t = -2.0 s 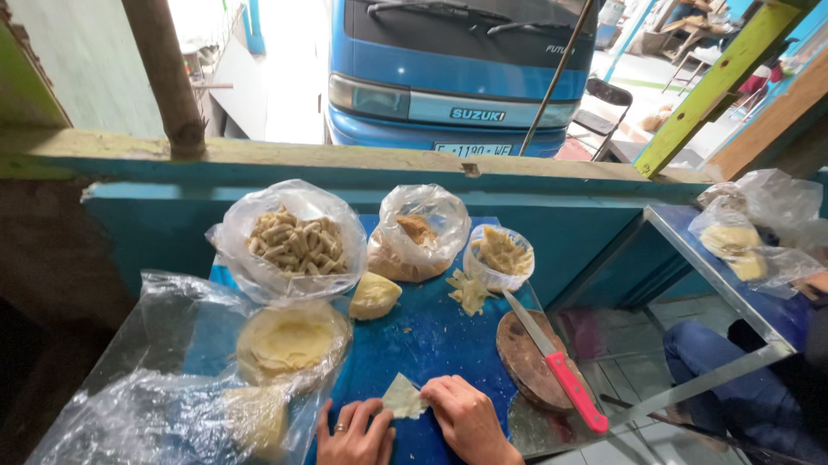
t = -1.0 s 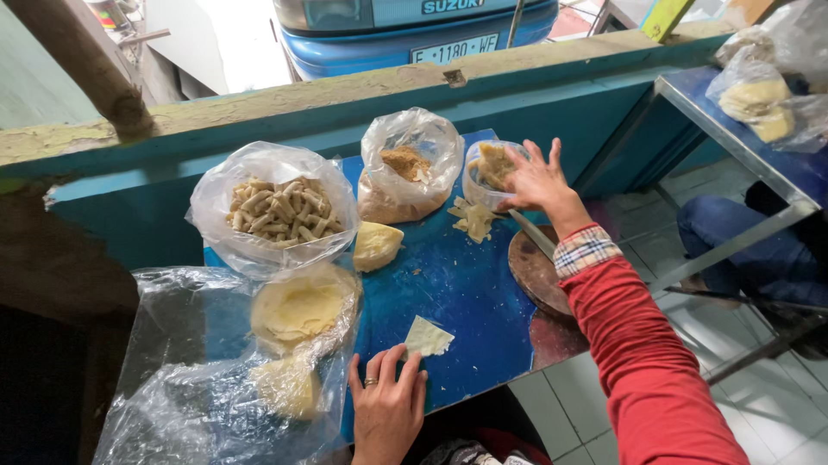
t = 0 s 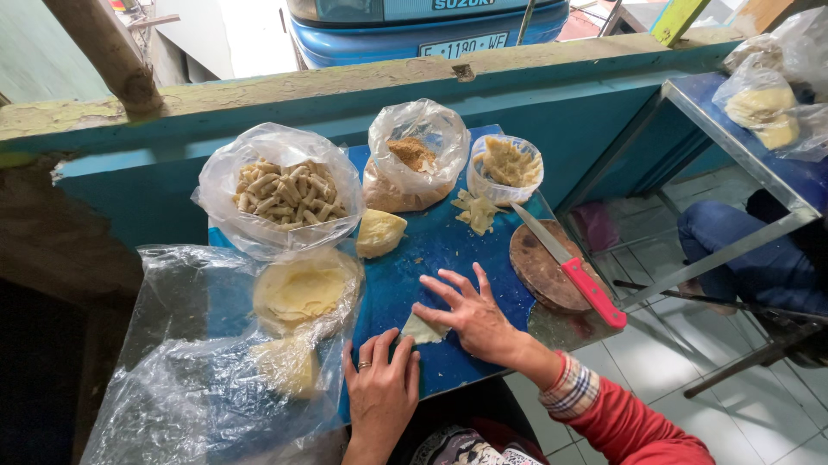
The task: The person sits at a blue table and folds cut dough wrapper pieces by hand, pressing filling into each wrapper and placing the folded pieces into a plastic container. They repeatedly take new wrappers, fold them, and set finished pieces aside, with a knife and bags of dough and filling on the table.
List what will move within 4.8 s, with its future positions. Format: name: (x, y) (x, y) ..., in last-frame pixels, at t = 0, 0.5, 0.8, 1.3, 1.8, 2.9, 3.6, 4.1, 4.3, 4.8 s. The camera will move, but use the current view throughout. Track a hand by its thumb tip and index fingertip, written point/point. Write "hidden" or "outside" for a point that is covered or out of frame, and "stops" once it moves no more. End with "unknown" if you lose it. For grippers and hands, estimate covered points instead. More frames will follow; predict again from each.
small white plastic spoon: hidden hidden hidden hidden (426, 155) (435, 161) (436, 317) (452, 246) (450, 151) hidden
left hand: (415, 356)/(408, 339) (416, 357)/(409, 340) (419, 357)/(410, 341) (419, 359)/(410, 343) (420, 359)/(411, 341) (418, 356)/(410, 343) (417, 348)/(418, 323) (412, 348)/(409, 328) (407, 350)/(397, 333) (407, 345)/(400, 341)
right hand: (455, 319)/(417, 310) (467, 299)/(433, 290) (465, 313)/(434, 312) (454, 289)/(428, 279) (428, 157)/(431, 151) (456, 161)/(449, 161) (455, 312)/(448, 307) (478, 240)/(470, 238) (468, 150)/(469, 143) (448, 306)/(452, 300)

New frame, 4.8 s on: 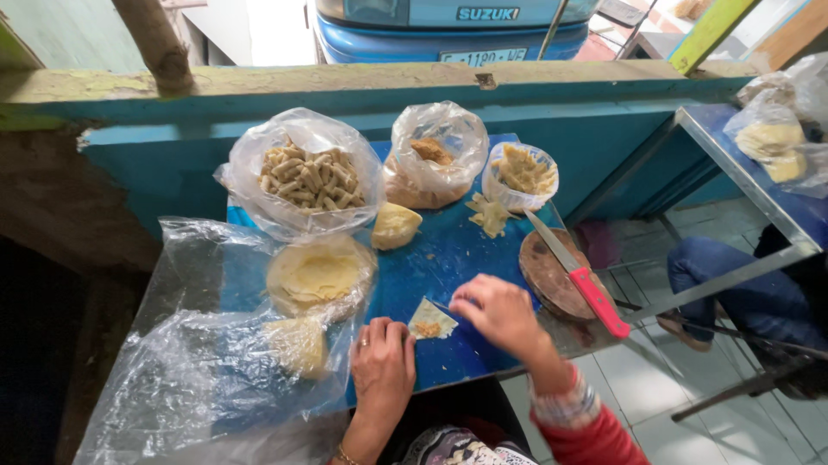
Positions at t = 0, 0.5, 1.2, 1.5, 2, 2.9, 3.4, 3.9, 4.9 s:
triangular dough wrapper: (431, 322) (427, 322) (426, 316) (425, 320) (423, 320) (424, 314) (426, 314) (417, 311) hidden
left hand: (412, 338)/(404, 334) (406, 331)/(400, 330) (423, 339)/(426, 331) (421, 336)/(421, 335) (417, 326)/(413, 319) (416, 321)/(415, 322) (418, 323)/(419, 319) (415, 321)/(410, 294) (409, 322)/(413, 310)
right hand: (454, 304)/(458, 299) (447, 328)/(452, 320) (436, 341)/(432, 323) (432, 333)/(434, 329) (437, 331)/(428, 324) (430, 328)/(431, 323) (429, 326)/(434, 320) (429, 331)/(426, 307) (390, 225)/(392, 221)

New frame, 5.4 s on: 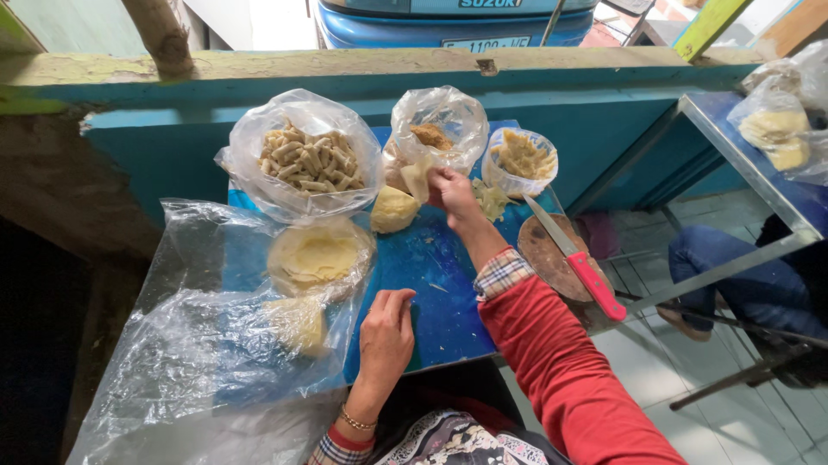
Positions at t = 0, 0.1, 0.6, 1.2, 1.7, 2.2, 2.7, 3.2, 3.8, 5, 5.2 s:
triangular dough wrapper: (417, 181) (435, 185) (430, 296) stops
left hand: (406, 301)/(410, 293) (404, 301)/(408, 290) (415, 314)/(416, 306) (417, 313)/(416, 308) (417, 311)/(416, 304) (417, 311)/(417, 306) (419, 311)/(417, 308) (419, 311)/(417, 308) (422, 318)/(421, 314) (421, 317)/(428, 291) (421, 314)/(427, 293)
right hand: (429, 171)/(425, 171) (448, 182)/(440, 184) (463, 256)/(459, 246) (510, 192)/(521, 174) (453, 284)/(422, 274) (470, 268)/(450, 268) (525, 194)/(529, 179) (458, 283)/(423, 272) (454, 160)/(461, 152) (468, 285)/(465, 285) (468, 284)/(467, 283)

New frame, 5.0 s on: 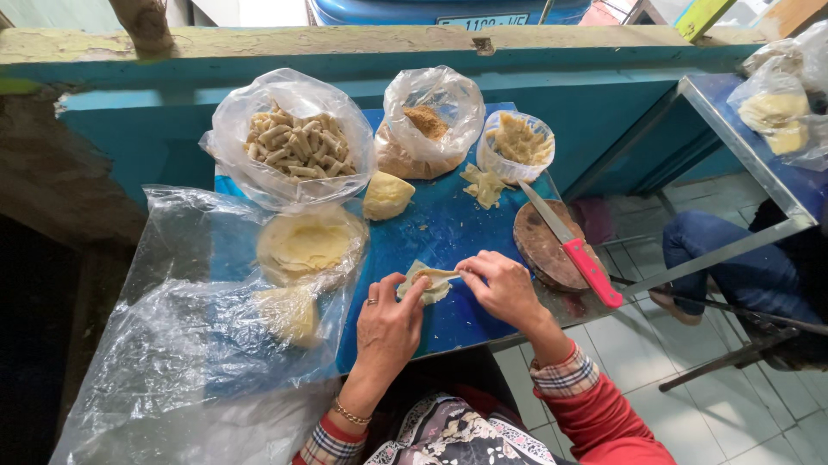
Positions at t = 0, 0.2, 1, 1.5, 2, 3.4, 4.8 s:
triangular dough wrapper: (426, 283) (426, 283) (426, 283) (426, 283) (423, 284) (421, 282) (410, 265)
small white plastic spoon: (436, 275) (436, 277) (454, 127) (430, 130) stops
left hand: (416, 306)/(423, 280) (415, 302)/(422, 281) (413, 305)/(415, 286) (407, 300)/(398, 294) (409, 294)/(405, 289) (418, 296)/(417, 297) (410, 288)/(405, 258)
right hand: (463, 272)/(461, 272) (463, 272)/(462, 270) (489, 132)/(486, 135) (449, 269)/(452, 264) (437, 291)/(440, 276) (426, 292)/(428, 288) (426, 289)/(420, 259)

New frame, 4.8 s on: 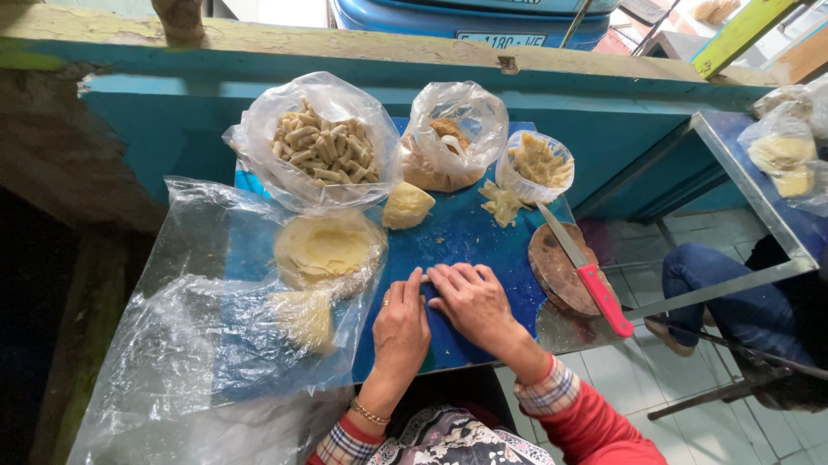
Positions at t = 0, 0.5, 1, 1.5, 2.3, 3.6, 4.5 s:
small bunch of dough wrappers: hidden hidden (407, 194) (432, 230) (426, 301) (423, 298) (428, 310)
left hand: (421, 300)/(419, 270) (418, 304)/(423, 280) (419, 307)/(426, 285) (415, 292)/(414, 272) (416, 300)/(427, 300) (411, 305)/(421, 305) (431, 317)/(427, 318)
right hand: (436, 303)/(433, 272) (396, 123)/(387, 98) (418, 197)/(418, 194) (447, 230)/(443, 226) (436, 304)/(436, 293) (435, 313)/(436, 301) (442, 325)/(441, 317)

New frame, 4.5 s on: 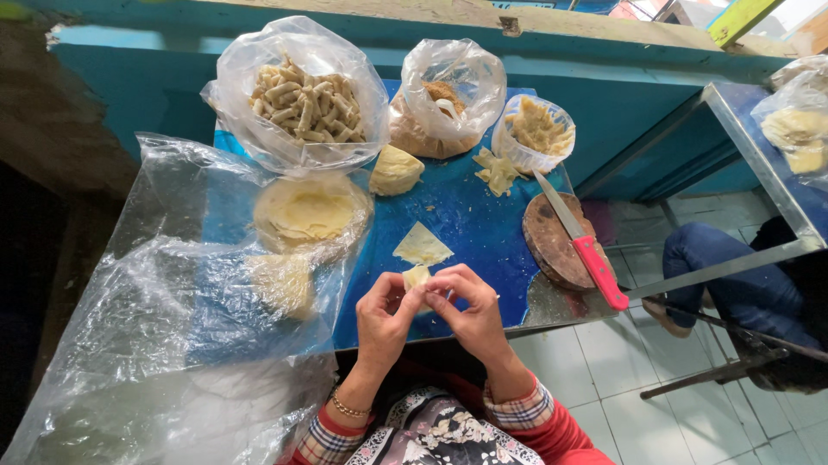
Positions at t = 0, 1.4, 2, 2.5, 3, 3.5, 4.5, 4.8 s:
small bunch of dough wrappers: (417, 280) (402, 283) (419, 284) (423, 284) (385, 276) (406, 286) (398, 289) (397, 289)
thin pale dough wrapper: hidden hidden hidden hidden (445, 248) (439, 277) (437, 315) (429, 295)
left hand: (419, 288)/(415, 289) (395, 286)/(395, 283) (417, 296)/(412, 290) (423, 297)/(418, 293) (381, 287)/(372, 285) (406, 292)/(398, 288) (397, 294)/(388, 290) (396, 292)/(389, 289)
right hand: (430, 296)/(430, 288) (439, 271)/(436, 258) (436, 286)/(430, 286) (432, 297)/(432, 282) (449, 263)/(448, 256) (439, 285)/(439, 276) (443, 305)/(439, 299) (427, 282)/(418, 272)

